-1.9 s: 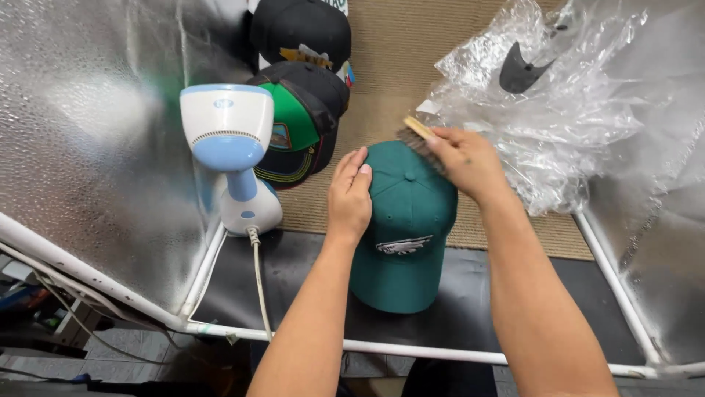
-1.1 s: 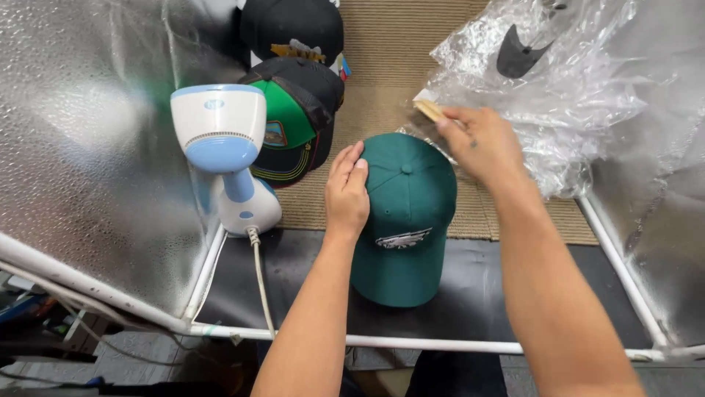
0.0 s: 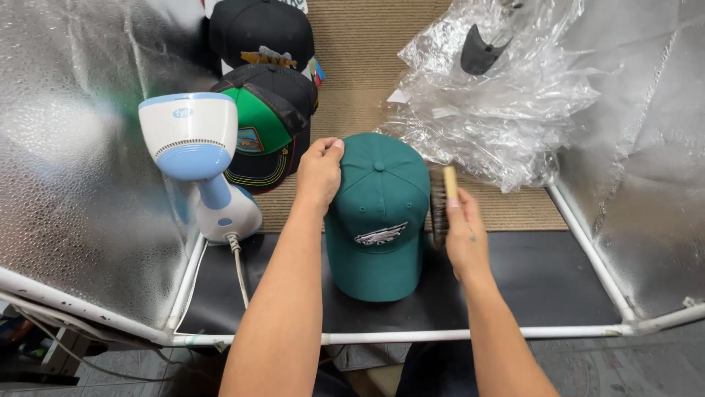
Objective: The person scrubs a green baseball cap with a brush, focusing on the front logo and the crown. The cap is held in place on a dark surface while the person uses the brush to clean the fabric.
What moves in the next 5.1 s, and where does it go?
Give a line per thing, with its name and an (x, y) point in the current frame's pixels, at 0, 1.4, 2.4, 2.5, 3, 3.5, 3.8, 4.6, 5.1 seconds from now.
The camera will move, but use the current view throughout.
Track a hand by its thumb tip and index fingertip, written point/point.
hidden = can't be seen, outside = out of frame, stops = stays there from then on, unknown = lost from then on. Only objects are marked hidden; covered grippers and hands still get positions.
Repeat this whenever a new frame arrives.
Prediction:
wooden bristle brush: (444, 205) (392, 191) (436, 228) (462, 219) (447, 223) (397, 250) (377, 269) (426, 189) (464, 205)
right hand: (452, 201)/(451, 190) (398, 222)/(405, 190) (448, 233)/(446, 212) (469, 230)/(479, 206) (445, 238)/(457, 207) (422, 250)/(411, 236) (396, 272)/(383, 258) (435, 209)/(444, 178) (473, 224)/(480, 195)

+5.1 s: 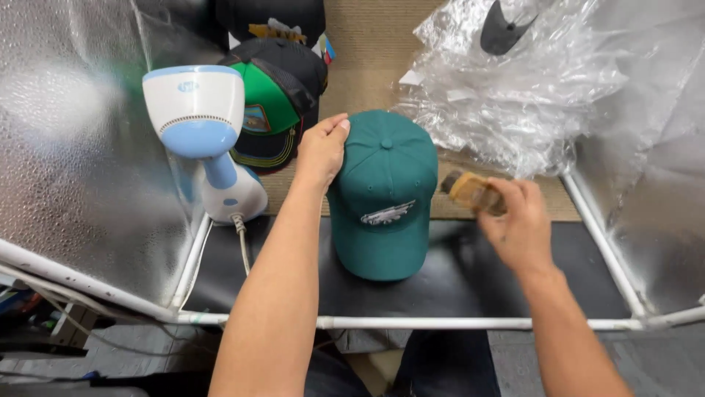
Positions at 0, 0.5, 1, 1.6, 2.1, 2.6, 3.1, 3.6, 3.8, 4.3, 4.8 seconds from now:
wooden bristle brush: (475, 193) (405, 171) (434, 192) (433, 114) (453, 168) (444, 166) (391, 146) (412, 114) (434, 135) (447, 185) (456, 191)
right hand: (483, 212)/(493, 183) (403, 198)/(428, 159) (429, 206)/(460, 179) (435, 133)/(446, 115) (460, 157)/(456, 153) (451, 154)/(442, 154) (400, 170)/(400, 137) (419, 103)/(418, 108) (435, 125)/(434, 131) (437, 158)/(435, 164) (468, 191)/(470, 175)

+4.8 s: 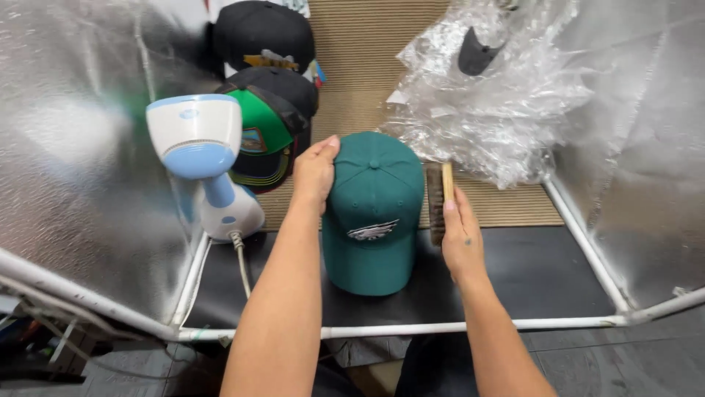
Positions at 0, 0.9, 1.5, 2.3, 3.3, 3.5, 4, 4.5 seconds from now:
wooden bristle brush: (442, 202) (419, 250) (338, 248) (421, 241) (338, 284) (337, 249) (364, 262) (363, 281)
left hand: (336, 140)/(335, 136) (360, 143)/(357, 134) (372, 154)/(367, 137) (370, 154)/(364, 137) stops
right hand: (452, 201)/(454, 186) (431, 274)/(433, 246) (341, 275)/(343, 265) (437, 256)/(435, 229) (346, 303)/(351, 294) (351, 270)/(348, 254) (382, 280)/(372, 263) (382, 289)/(376, 283)

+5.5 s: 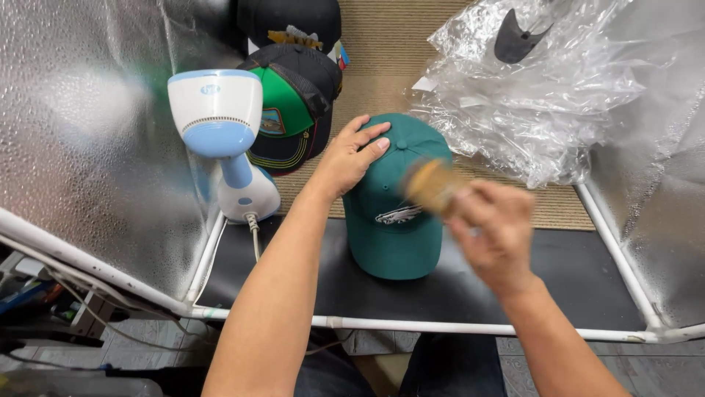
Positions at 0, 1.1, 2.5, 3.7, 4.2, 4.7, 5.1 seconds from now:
wooden bristle brush: (433, 187) (460, 209) (449, 128) (393, 112) (375, 106) (398, 98) (380, 111)
left hand: (388, 141)/(386, 123) (387, 140)/(386, 123) (387, 141)/(386, 123) (383, 133)/(369, 113) (374, 113)/(370, 101) (394, 109)/(387, 98) (379, 107)/(366, 106)
right hand: (448, 216)/(454, 194) (471, 228)/(479, 204) (464, 127)/(465, 129) (383, 211)/(435, 162) (367, 206)/(396, 169) stops

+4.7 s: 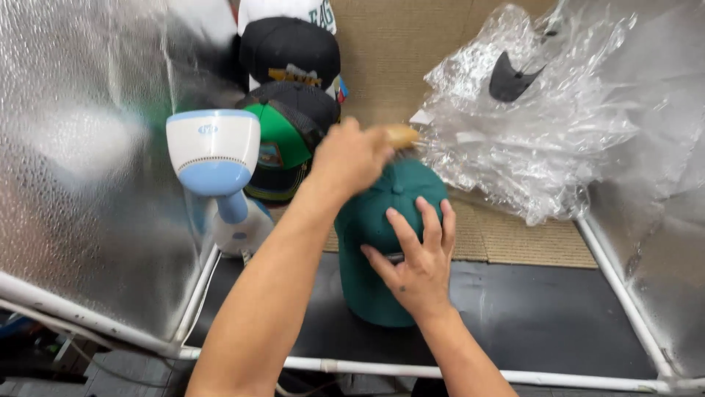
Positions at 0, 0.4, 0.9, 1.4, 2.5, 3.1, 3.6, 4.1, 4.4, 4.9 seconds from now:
wooden bristle brush: (394, 139) (377, 147) (435, 167) (442, 179) (348, 152) (428, 161) (358, 153) (361, 182) (322, 208) (325, 230)
left hand: (390, 149)/(384, 138) (375, 144)/(363, 142) (423, 163)/(427, 155) (428, 184)/(434, 167) (346, 162)/(337, 151) (416, 166)/(410, 155) (348, 168)/(339, 156) (365, 203)/(363, 180) (322, 223)/(310, 202) (326, 237)/(312, 222)
right hand: (364, 246)/(392, 211) (364, 247)/(391, 214) (362, 250)/(393, 212) (368, 248)/(395, 213) (367, 246)/(392, 210) (366, 248)/(395, 212) (411, 203)/(411, 202) (418, 161)/(403, 156) (407, 154)/(403, 154) (402, 150)/(403, 153)

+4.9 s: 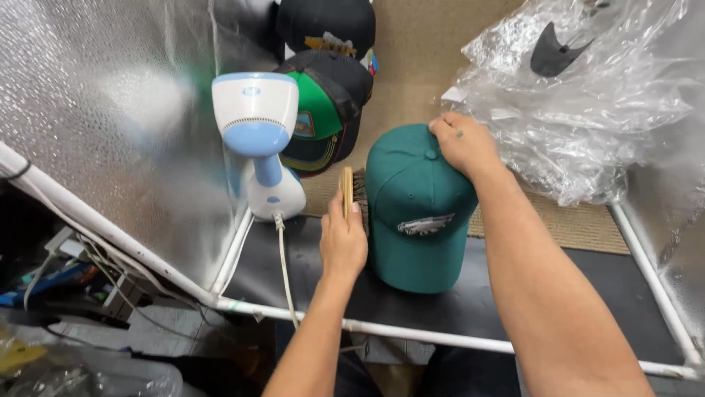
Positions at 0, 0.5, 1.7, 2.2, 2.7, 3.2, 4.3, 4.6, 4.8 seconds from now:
wooden bristle brush: (352, 198) (414, 180) (355, 184) (363, 209) (378, 131) (358, 144) (398, 142) (447, 133) (483, 169)
left hand: (354, 204)/(340, 191) (420, 213)/(405, 177) (363, 196)/(343, 177) (368, 216)/(351, 205) (385, 145)/(371, 128) (365, 156)/(349, 140) (408, 174)/(371, 145) (410, 180)/(376, 150) (403, 156)/(380, 155)
right hand: (434, 123)/(434, 127) (434, 123)/(432, 129) (434, 125)/(433, 126) (434, 127)/(434, 130) (437, 125)/(436, 124) (439, 120)/(435, 130) (411, 149)/(407, 130) (447, 136)/(449, 138) (472, 148)/(471, 152)

